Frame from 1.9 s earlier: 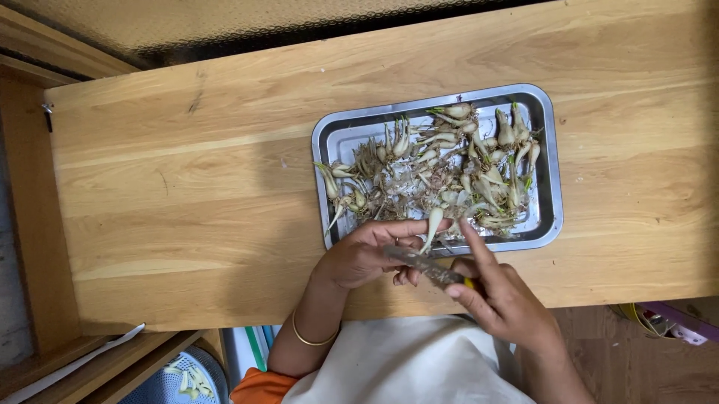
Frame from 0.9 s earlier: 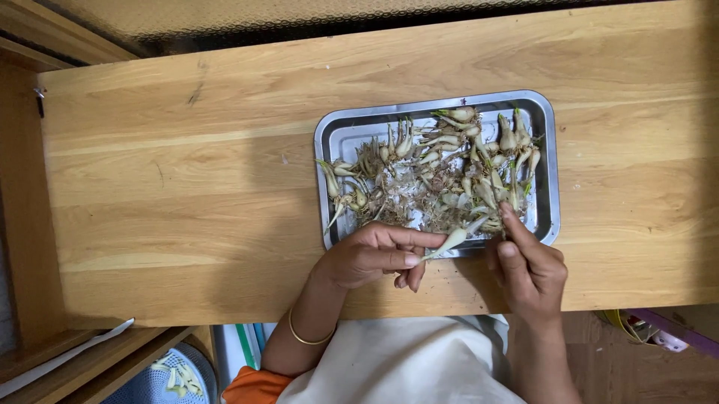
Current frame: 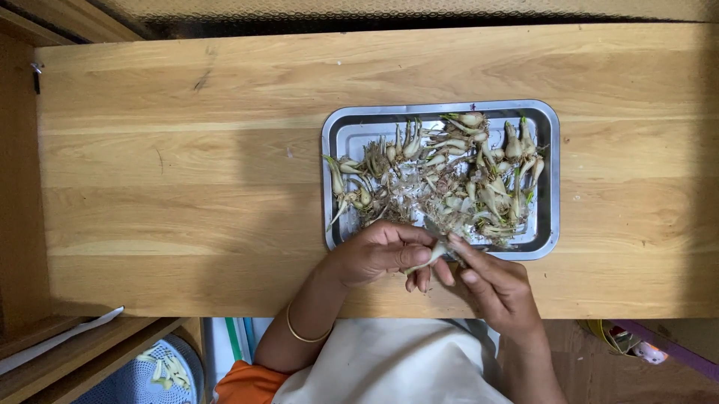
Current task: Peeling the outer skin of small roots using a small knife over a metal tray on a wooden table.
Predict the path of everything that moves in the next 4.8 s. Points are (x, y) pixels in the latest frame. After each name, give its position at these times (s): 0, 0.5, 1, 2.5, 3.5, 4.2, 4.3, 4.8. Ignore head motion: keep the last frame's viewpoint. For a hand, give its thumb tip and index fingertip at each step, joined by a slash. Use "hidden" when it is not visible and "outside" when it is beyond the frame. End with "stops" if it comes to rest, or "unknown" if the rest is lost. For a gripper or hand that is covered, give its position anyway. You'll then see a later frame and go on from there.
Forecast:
small knife with yellow handle: (454, 252) (496, 228) (473, 248) (478, 264) (457, 272) (460, 277) (459, 277) (465, 277)
small pale root bulb: (437, 251) (431, 235) (436, 239) (447, 251) (435, 257) (440, 254) stops
left hand: (428, 256)/(446, 267) (425, 240)/(446, 236) (430, 242)/(431, 273) (435, 268)/(457, 240) (434, 264)/(418, 291) (436, 270)/(415, 295) (436, 270)/(413, 299) (444, 263)/(450, 251)
right hand: (464, 276)/(458, 240) (510, 237)/(486, 217) (481, 265)/(473, 226) (488, 284)/(464, 235) (466, 285)/(450, 245) (471, 293)/(453, 249) (469, 291)/(451, 249) (475, 287)/(465, 232)

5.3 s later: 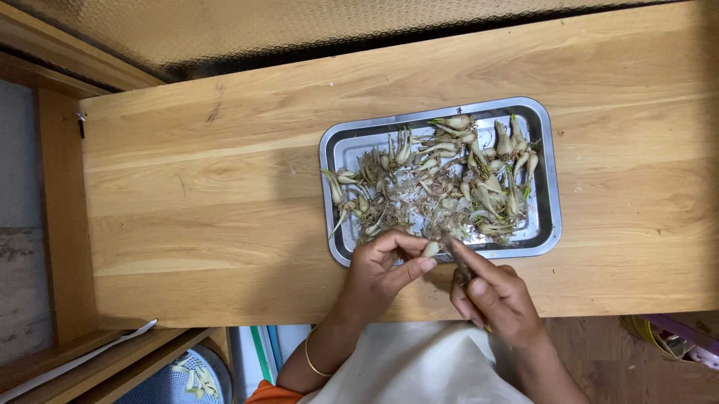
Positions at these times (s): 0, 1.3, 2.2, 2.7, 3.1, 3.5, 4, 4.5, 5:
small knife with yellow handle: (463, 269) (461, 246) (464, 259) (452, 277) (452, 260) (471, 252) (450, 264) (480, 237) (461, 264)
small pale root bulb: (431, 249) (433, 243) (431, 251) (437, 251) (442, 252) (429, 245) (430, 239) (420, 234) (424, 237)
left hand: (432, 262)/(430, 247) (434, 254)/(428, 240) (432, 255)/(426, 243) (426, 257)/(422, 263) (431, 248)/(433, 246) (431, 254)/(430, 238) (428, 255)/(430, 242) (413, 242)/(418, 212) (416, 243)/(419, 219)
right hand: (472, 285)/(451, 240) (468, 253)/(437, 225) (473, 271)/(451, 230) (462, 294)/(449, 249) (459, 272)/(448, 235) (479, 265)/(463, 222) (457, 282)/(444, 237) (487, 239)/(462, 209) (470, 280)/(448, 237)

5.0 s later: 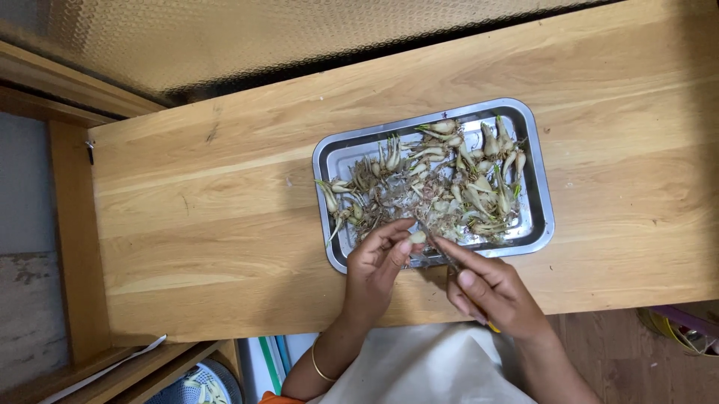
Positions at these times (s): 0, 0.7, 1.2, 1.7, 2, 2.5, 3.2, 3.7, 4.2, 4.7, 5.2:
small knife with yellow handle: (452, 264) (447, 264) (463, 246) (453, 252) (458, 243) (451, 250) (494, 223) (454, 244) (456, 246) (457, 255) (467, 249)
small pale root bulb: (416, 239) (407, 244) (421, 255) (416, 253) (420, 255) (412, 254) (414, 255) (411, 260) (412, 262) (413, 263) (413, 254)
left hand: (408, 246)/(411, 222) (414, 255)/(408, 244) (417, 267)/(425, 237) (413, 266)/(421, 238) (419, 269)/(422, 237) (416, 271)/(416, 236) (410, 269)/(416, 242) (403, 267)/(417, 241) (403, 269)/(419, 240) (402, 268)/(421, 243) (408, 265)/(422, 239)
right hand: (461, 279)/(438, 239) (456, 282)/(442, 232) (468, 259)/(467, 203) (461, 272)/(463, 209) (466, 264)/(461, 211) (464, 268)/(450, 222) (505, 230)/(494, 196) (460, 260)/(444, 220) (465, 264)/(449, 225) (467, 267)/(444, 224) (472, 256)/(458, 210)

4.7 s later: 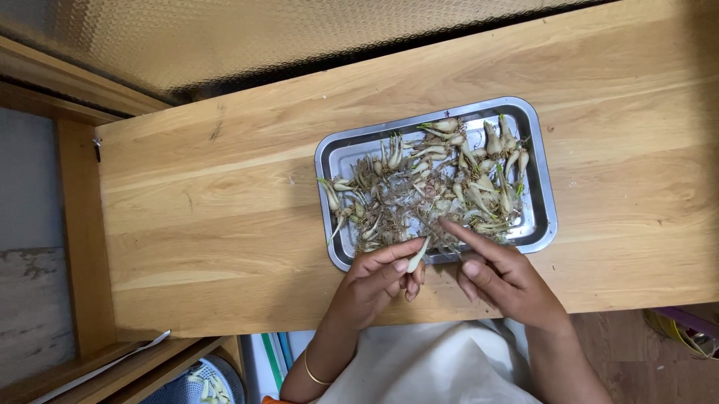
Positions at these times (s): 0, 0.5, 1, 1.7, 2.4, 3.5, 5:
small knife with yellow handle: (458, 254) (468, 248) (457, 248) (448, 265) (448, 262) (474, 243) (473, 237)
left hand: (404, 267)/(423, 242) (409, 264)/(424, 238) (409, 265)/(421, 232) (416, 267)/(427, 240) (408, 263)/(429, 243) (416, 271)/(432, 242) (418, 275)/(412, 266)
right hand: (469, 266)/(446, 223) (474, 255)/(460, 209) (461, 262)/(465, 200) (455, 278)/(456, 211) (459, 278)/(442, 225) (478, 250)/(470, 199) (486, 257)/(473, 231)

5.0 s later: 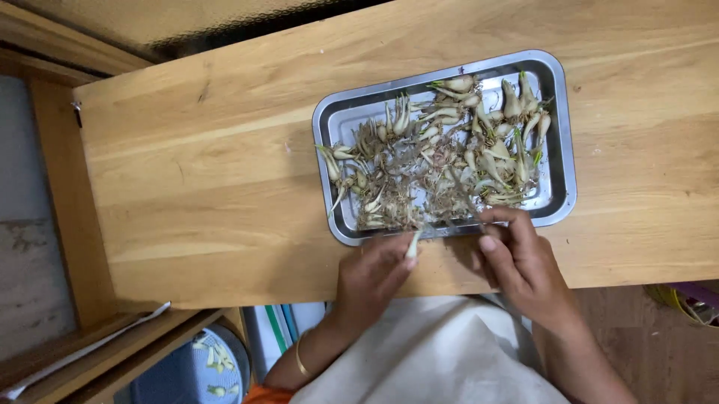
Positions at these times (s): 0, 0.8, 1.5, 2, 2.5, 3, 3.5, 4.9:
small knife with yellow handle: (479, 220) (422, 273) (423, 282) (433, 277) (435, 283) (492, 217) (495, 214) (456, 205)
small pale root bulb: (412, 248) (403, 264) hidden hidden hidden hidden hidden hidden
small root bulb with green shoot: hidden hidden hidden hidden hidden hidden (379, 156) (408, 208)
left hand: (421, 261)/(414, 252) (405, 282)/(402, 272) (279, 362)/(290, 343) unknown
right hand: (491, 241)/(478, 214) (455, 306)/(436, 280) (446, 287)/(415, 265) (457, 280)/(422, 252) (458, 286)/(435, 271) (468, 225)/(458, 219) (473, 216)/(469, 205) (460, 217)/(454, 185)

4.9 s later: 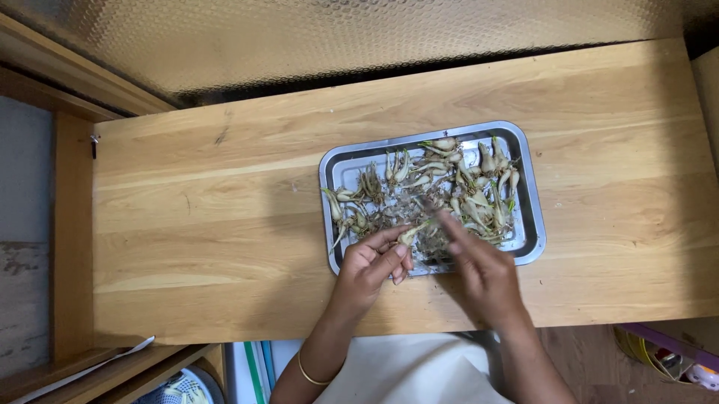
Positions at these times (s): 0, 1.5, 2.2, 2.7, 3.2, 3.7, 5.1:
small knife with yellow handle: (449, 236) (454, 251) (423, 269) (466, 247) (426, 274) stops
small root bulb with green shoot: (407, 237) (405, 241) (406, 246) (403, 242) (405, 247) (407, 258) (414, 255)
left hand: (404, 249)/(413, 228) (403, 255)/(408, 233) (405, 264)/(411, 238) (399, 253)/(405, 232) (397, 259)/(406, 238) (396, 270)/(411, 250) (409, 271)/(419, 248)
right hand: (452, 247)/(449, 217) (456, 264)/(456, 214) (430, 282)/(416, 242) (475, 255)/(464, 223) (429, 287)/(434, 230) (434, 289)/(427, 235) (432, 290)/(439, 228)

